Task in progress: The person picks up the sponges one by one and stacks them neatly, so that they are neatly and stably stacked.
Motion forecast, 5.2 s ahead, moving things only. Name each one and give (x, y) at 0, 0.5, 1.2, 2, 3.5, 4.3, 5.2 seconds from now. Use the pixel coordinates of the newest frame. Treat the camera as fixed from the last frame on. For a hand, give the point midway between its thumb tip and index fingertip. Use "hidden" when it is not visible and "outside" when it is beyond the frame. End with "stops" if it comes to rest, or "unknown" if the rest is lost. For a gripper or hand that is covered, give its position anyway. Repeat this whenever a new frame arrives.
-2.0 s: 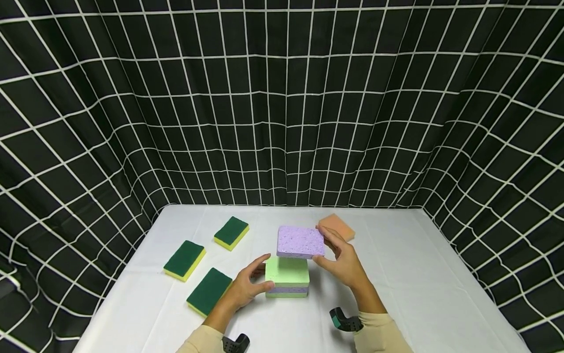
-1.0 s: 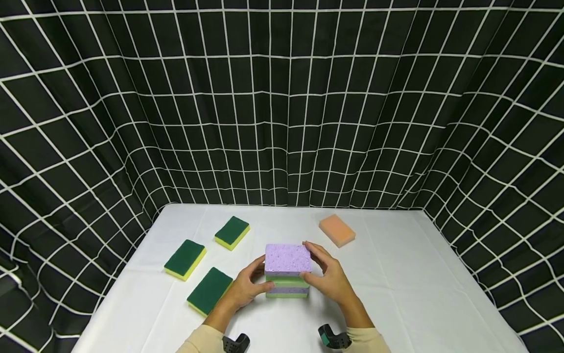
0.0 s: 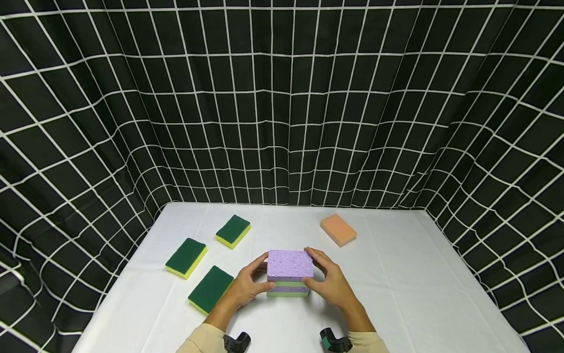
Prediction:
right hand: (310, 264) (311, 264) (310, 264) (311, 264) (356, 222) (372, 212) (365, 225)

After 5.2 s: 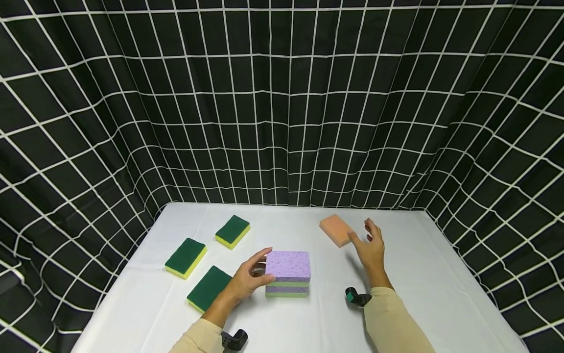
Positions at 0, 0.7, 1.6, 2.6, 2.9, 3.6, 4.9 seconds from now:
orange sponge: (337, 230) (338, 229) (338, 230) (344, 229) (346, 229) (349, 230) (335, 238)
right hand: (365, 225) (357, 235) (355, 236) (364, 236) (366, 234) (370, 233) (359, 240)

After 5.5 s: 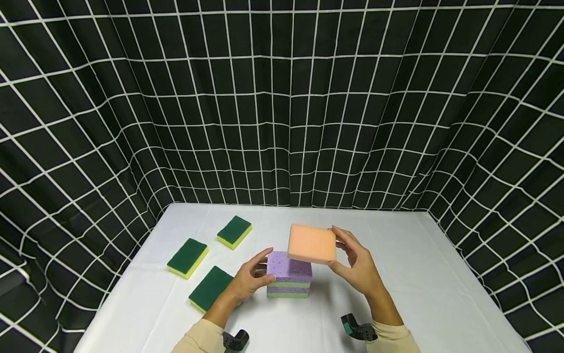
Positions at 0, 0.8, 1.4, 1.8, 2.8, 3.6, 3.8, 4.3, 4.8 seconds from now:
orange sponge: (312, 244) (290, 256) stops
left hand: (279, 263) (278, 264) (278, 263) (277, 262) (277, 263) (252, 256) (237, 253) (203, 264) (198, 276)
right hand: (336, 244) (313, 255) (312, 257) stops

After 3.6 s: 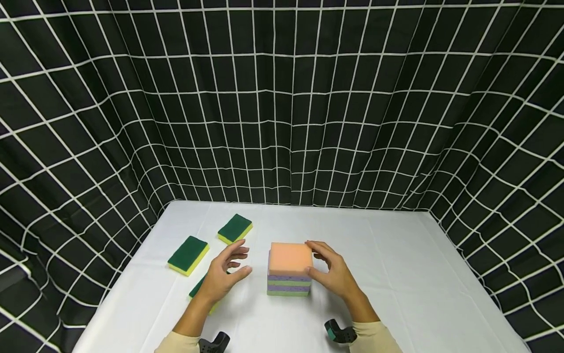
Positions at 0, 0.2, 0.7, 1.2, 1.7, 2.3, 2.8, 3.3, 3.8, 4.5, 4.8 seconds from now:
green and yellow scouring sponge: (199, 289) (199, 289) (199, 289) (199, 289) (199, 289) (207, 288) (206, 289) (205, 285) (203, 280) (209, 260) (221, 251)
left hand: (253, 254) (238, 252) (204, 262) (199, 274) (205, 282) (210, 292) (208, 295) (205, 293) (202, 287) (206, 262) (218, 255)

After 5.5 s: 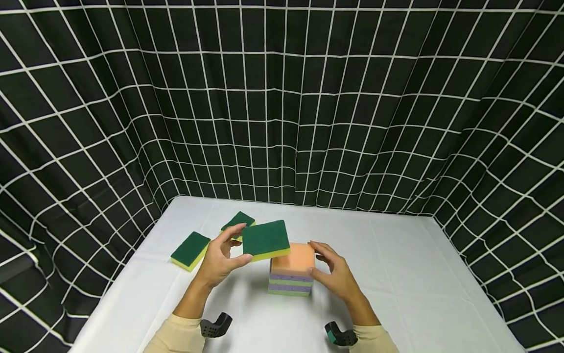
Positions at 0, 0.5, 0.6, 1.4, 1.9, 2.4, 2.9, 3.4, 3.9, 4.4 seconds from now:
green and yellow scouring sponge: (265, 240) (284, 241) (287, 242) (294, 250) stops
left hand: (253, 242) (272, 239) (275, 240) (284, 245) stops

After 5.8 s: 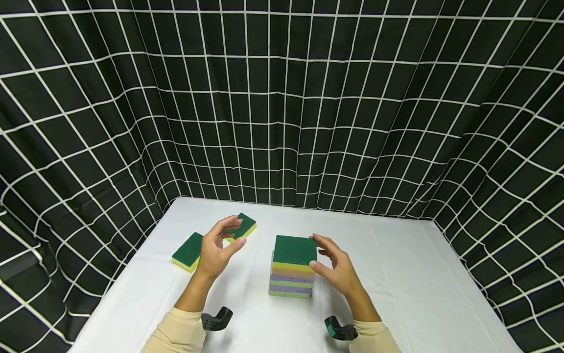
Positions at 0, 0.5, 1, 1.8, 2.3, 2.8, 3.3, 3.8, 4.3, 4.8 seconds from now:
green and yellow scouring sponge: (189, 252) (189, 252) (189, 252) (189, 252) (189, 252) (189, 251) (189, 252) (188, 250) (194, 236) (203, 226)
left hand: (245, 229) (199, 223) (176, 233) (176, 250) (185, 257) (186, 261) (187, 261) (183, 259) (188, 244) (196, 234)

